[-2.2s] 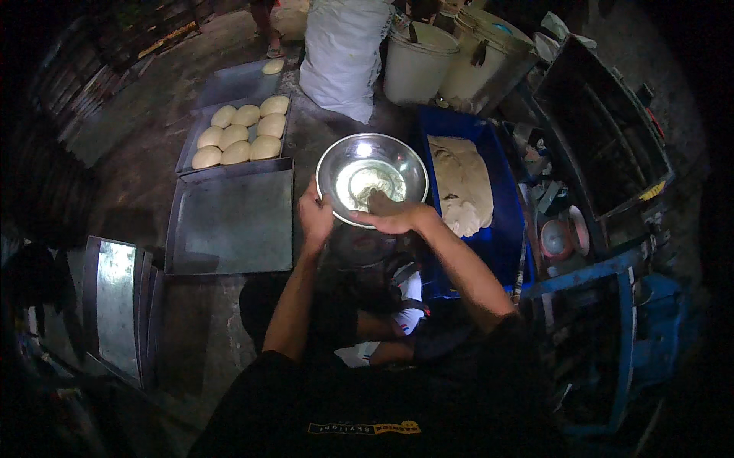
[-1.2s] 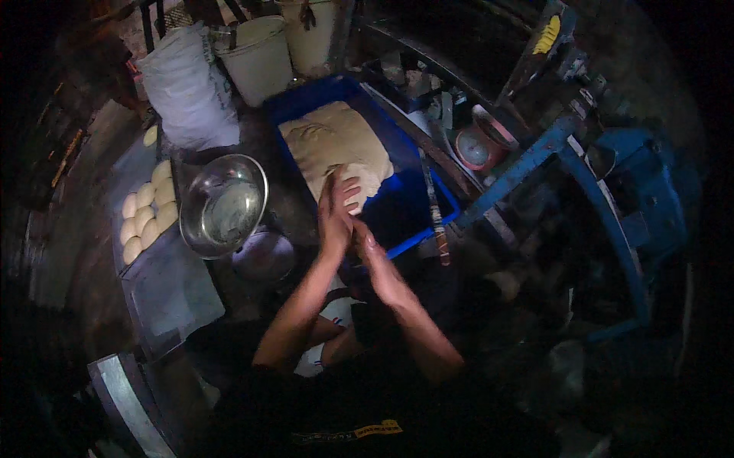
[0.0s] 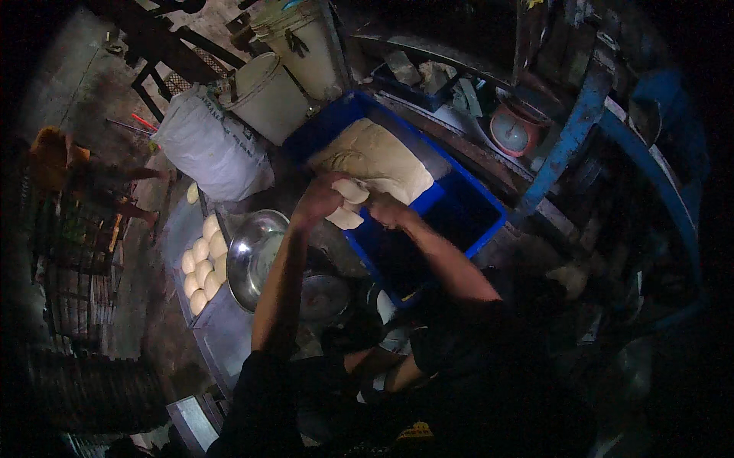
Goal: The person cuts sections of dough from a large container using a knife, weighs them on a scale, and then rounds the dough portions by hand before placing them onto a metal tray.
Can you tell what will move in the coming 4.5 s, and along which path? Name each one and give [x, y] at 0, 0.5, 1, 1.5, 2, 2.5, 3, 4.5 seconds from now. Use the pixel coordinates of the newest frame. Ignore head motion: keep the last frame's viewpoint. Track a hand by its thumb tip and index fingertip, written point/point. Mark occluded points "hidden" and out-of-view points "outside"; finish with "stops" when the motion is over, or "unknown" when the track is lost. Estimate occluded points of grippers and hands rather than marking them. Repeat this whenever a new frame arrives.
long knife: hidden [378, 275] [395, 281] [401, 287] [401, 284] [483, 195] [471, 223] [471, 223]
dough portion: [347, 203] [317, 192] [255, 277] [268, 278] [267, 283] [267, 283] [267, 280] [372, 365]
left hand: [342, 199]/[349, 177] [301, 193]/[302, 164] [245, 262]/[254, 244] [261, 288]/[261, 248] [245, 279]/[242, 256] [251, 302]/[240, 291] [306, 299]/[291, 294] [332, 357]/[356, 344]
right hand: [364, 204]/[363, 196] [406, 276]/[420, 286] [419, 284]/[424, 300] [424, 291]/[428, 306] [422, 290]/[425, 304] [490, 218]/[491, 197] [260, 293]/[254, 254] [371, 336]/[363, 328]

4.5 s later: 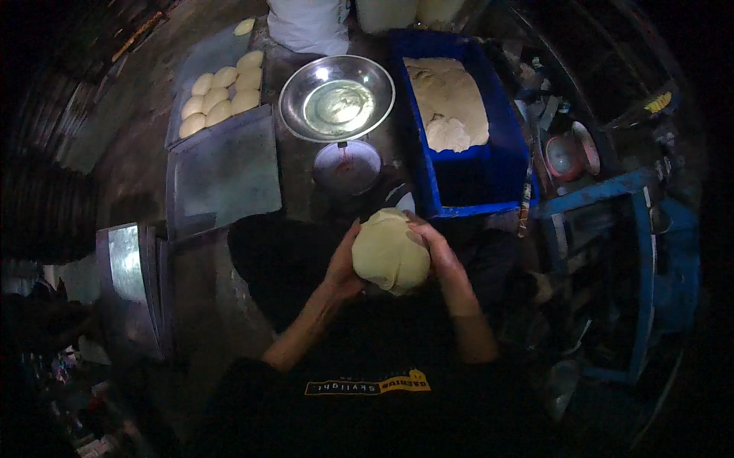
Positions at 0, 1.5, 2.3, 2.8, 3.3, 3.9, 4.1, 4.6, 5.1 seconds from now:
dough portion: [390, 252] [364, 233] [368, 220] [370, 219] [365, 226] [362, 225] [356, 222] [400, 229] [357, 224]
left hand: [358, 223]/[385, 224] [332, 212]/[364, 205] [343, 202]/[370, 190] [344, 201]/[370, 192] [347, 208]/[374, 200] [334, 208]/[360, 202] [343, 205]/[366, 204] [381, 230]/[347, 198] [338, 203]/[359, 206]
right hand: [413, 220]/[399, 212] [433, 217]/[442, 207] [388, 224]/[398, 188] [450, 194]/[452, 192] [362, 245]/[368, 205] [344, 272]/[348, 228] [401, 241]/[405, 216] [408, 213]/[401, 207] [397, 218]/[410, 194]

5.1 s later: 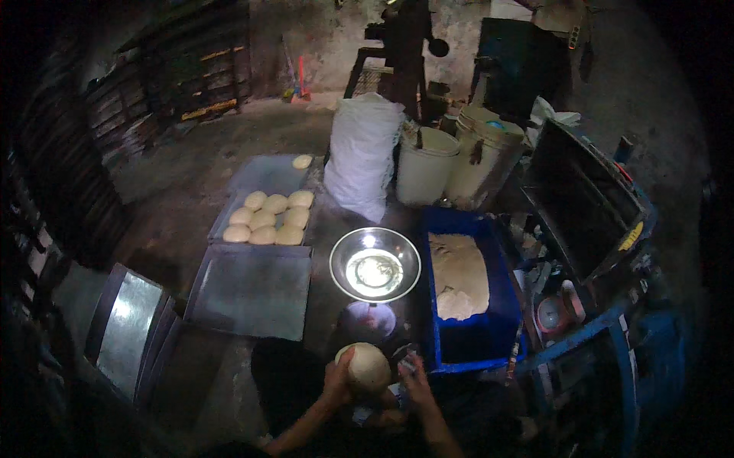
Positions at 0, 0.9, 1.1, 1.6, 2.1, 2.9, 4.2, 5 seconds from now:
dough portion: [365, 368] [372, 394] [379, 402] [367, 365] [337, 430] [309, 345] [297, 268] [297, 268]
left hand: [354, 349]/[369, 354] [368, 371]/[375, 378] [360, 369]/[377, 378] [324, 349]/[356, 342] outside/[332, 434] [283, 320]/[301, 319] [338, 275]/[323, 265] [331, 272]/[324, 259]
right hand: [397, 368]/[410, 351] [385, 384]/[390, 372] [402, 380]/[385, 378] [390, 361]/[437, 321] [333, 449]/[357, 430] [324, 312]/[314, 320] [404, 292]/[409, 283] [338, 287]/[337, 275]

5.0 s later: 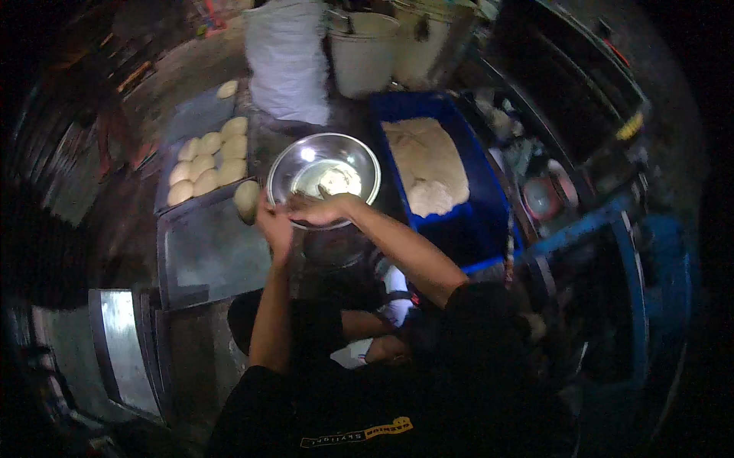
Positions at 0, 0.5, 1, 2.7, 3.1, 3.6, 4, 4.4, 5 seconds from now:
long knife: [509, 247] [509, 247] [500, 223] [439, 243] [443, 256] [461, 250] [492, 245] [426, 198] [502, 219]
small dough scrap: hidden hidden hidden hidden hidden hidden hidden [400, 181] [421, 259]
left hand: [278, 200]/[267, 187] [444, 196]/[433, 171] [442, 201]/[454, 186] [318, 176]/[345, 155] [310, 175]/[332, 149] [416, 181]/[428, 169] [404, 184]/[401, 180] [398, 179]/[402, 172] [415, 259]/[412, 254]
right hand: [287, 218]/[286, 201] [454, 215]/[432, 200] [488, 255]/[501, 247] [447, 260]/[443, 276] [452, 274]/[447, 289] [466, 271]/[458, 285] [491, 270]/[482, 281] [418, 205]/[416, 214] [488, 247]/[502, 228]

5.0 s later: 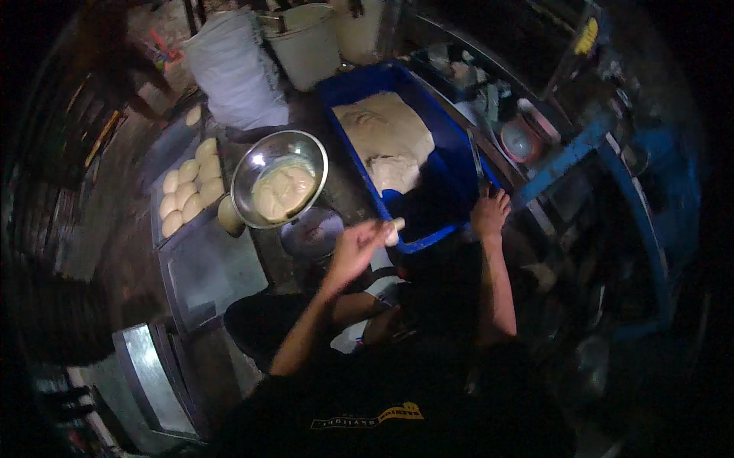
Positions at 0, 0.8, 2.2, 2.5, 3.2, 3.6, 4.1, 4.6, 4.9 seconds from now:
long knife: [479, 172] [477, 194] stops
dough portion: [283, 190] [281, 192] [350, 314] [337, 302] [365, 304] [345, 294] [344, 282] stops
left hand: [386, 233]/[384, 228] [309, 217]/[301, 215] [313, 299]/[340, 290] [311, 288]/[336, 280] [347, 287]/[356, 278] [317, 284]/[341, 268] [318, 269]/[343, 255] [324, 271]/[343, 261] [322, 275]/[341, 262]
right hand: [474, 204]/[484, 182] [263, 197]/[282, 166] [372, 274]/[364, 256] [369, 275]/[352, 272] [360, 285]/[355, 287] [399, 251]/[412, 232] [398, 257]/[409, 241] [340, 314]/[335, 280] [404, 245]/[412, 239]

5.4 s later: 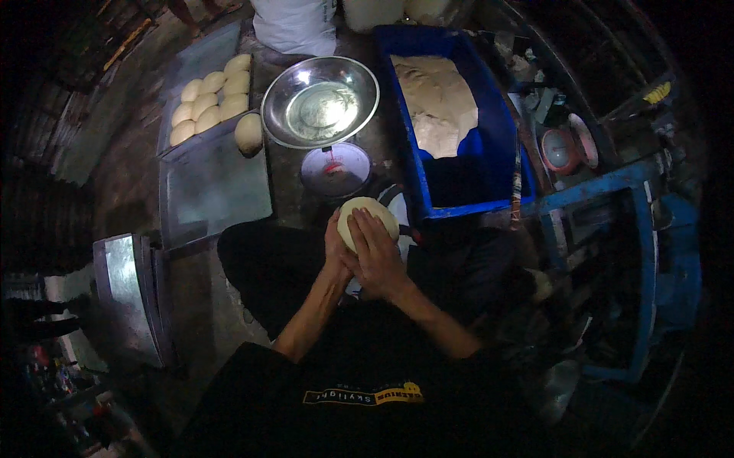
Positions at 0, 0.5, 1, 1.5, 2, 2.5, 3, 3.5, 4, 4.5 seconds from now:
dough portion: [367, 226] [355, 234] [372, 242] [369, 259] [351, 247] [335, 236] [355, 247] [347, 249] [326, 259] [253, 329]
left hand: [335, 212]/[359, 205] [322, 219]/[348, 214] [344, 229]/[359, 224] [370, 246]/[363, 227] [327, 229]/[339, 221] [317, 218]/[336, 212] [351, 221]/[361, 217] [334, 223]/[347, 216] [289, 233]/[333, 222] [278, 350]/[250, 320]
right hand: [345, 257]/[355, 221] [333, 282]/[336, 242] [375, 234]/[375, 223] [360, 224]/[356, 220] [368, 223]/[353, 213] [347, 208]/[342, 192] [329, 224]/[328, 205] [329, 231]/[329, 208] [314, 240]/[324, 168] [285, 349]/[259, 335]

